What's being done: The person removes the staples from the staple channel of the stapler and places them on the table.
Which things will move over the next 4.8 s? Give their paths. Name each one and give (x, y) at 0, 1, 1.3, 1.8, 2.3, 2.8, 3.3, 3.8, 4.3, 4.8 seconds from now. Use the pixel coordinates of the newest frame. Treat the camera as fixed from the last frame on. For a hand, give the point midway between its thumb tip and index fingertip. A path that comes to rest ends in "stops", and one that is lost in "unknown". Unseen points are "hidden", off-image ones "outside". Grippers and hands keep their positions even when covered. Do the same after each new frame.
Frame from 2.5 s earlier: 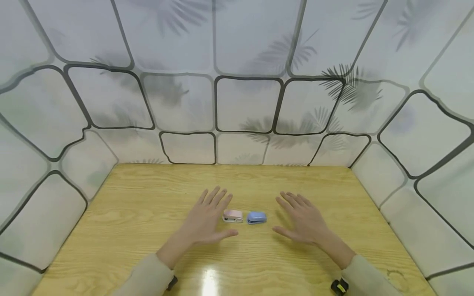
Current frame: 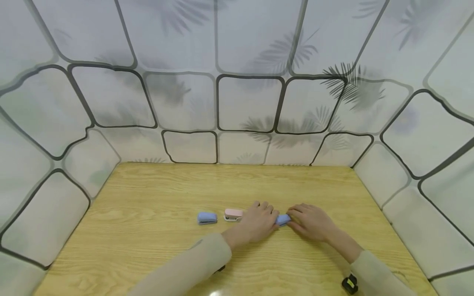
right hand: (287, 218) (284, 219) (282, 220) (282, 221) (282, 220) (284, 218) (292, 214) (300, 212) (302, 213) (301, 209)

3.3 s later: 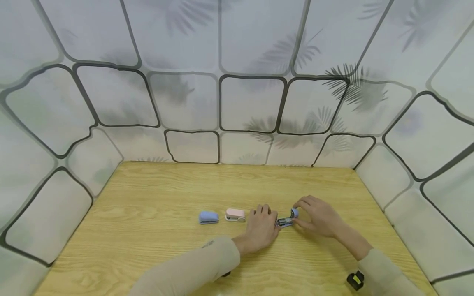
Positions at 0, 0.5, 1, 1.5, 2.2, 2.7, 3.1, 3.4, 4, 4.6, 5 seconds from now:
small silver staple strip: hidden hidden hidden hidden hidden hidden hidden hidden (295, 219) (294, 237) (293, 238)
right hand: (293, 214) (301, 213) (304, 214) (302, 209) (290, 220) (285, 221) (284, 221) (284, 221) (296, 222) (296, 235) (296, 236)

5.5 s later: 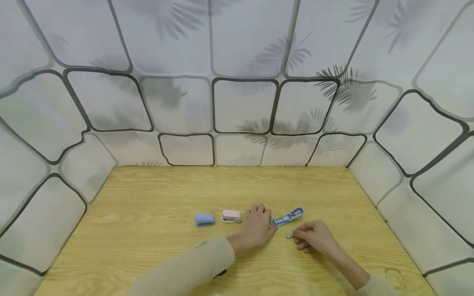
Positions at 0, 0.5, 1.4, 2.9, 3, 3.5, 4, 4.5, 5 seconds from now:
pink mini stapler: (231, 216) (231, 216) (231, 216) (237, 219) (237, 220) (237, 220) (240, 218) (244, 216) (246, 214)
left hand: (272, 224) (260, 226) (224, 216) (232, 224) stops
right hand: (292, 233) (280, 222) (242, 218) (240, 219) (240, 219) (239, 218) (244, 214) (251, 210) (255, 205)

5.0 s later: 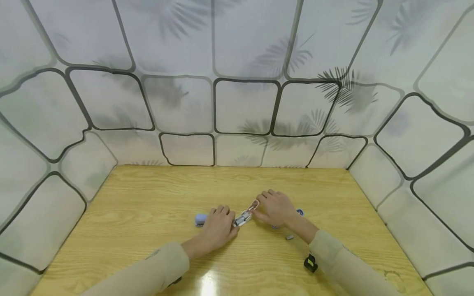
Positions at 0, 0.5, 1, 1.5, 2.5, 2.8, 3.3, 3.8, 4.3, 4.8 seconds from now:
small silver staple strip: hidden hidden hidden hidden hidden (241, 219) (250, 229) (248, 244) stops
right hand: (255, 206) (259, 207) (247, 216) (242, 218) (240, 220) (243, 218) (252, 229) (249, 242) (250, 243) (249, 239)

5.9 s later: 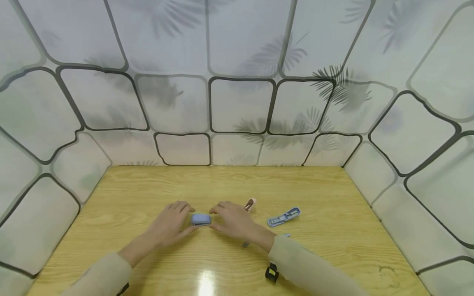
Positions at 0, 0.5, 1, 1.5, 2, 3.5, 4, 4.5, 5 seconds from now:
left hand: (196, 219) (195, 220) (195, 225) (194, 228) stops
right hand: (211, 219) (207, 220) (207, 219) (205, 219) (200, 223) (207, 214) (212, 211) (218, 207) (218, 204)

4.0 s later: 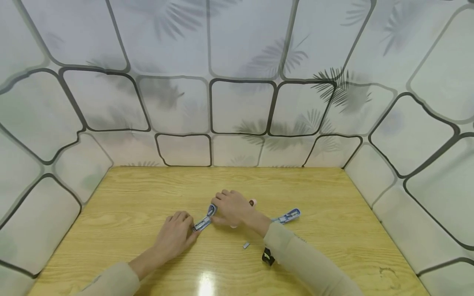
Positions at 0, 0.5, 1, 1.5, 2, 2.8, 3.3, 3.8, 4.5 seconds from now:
small silver staple strip: hidden hidden hidden hidden hidden hidden hidden (203, 222) (204, 244)
right hand: (213, 212) (218, 208) (218, 205) (212, 211) (207, 219) (202, 223) (200, 224) (205, 221) (206, 241)

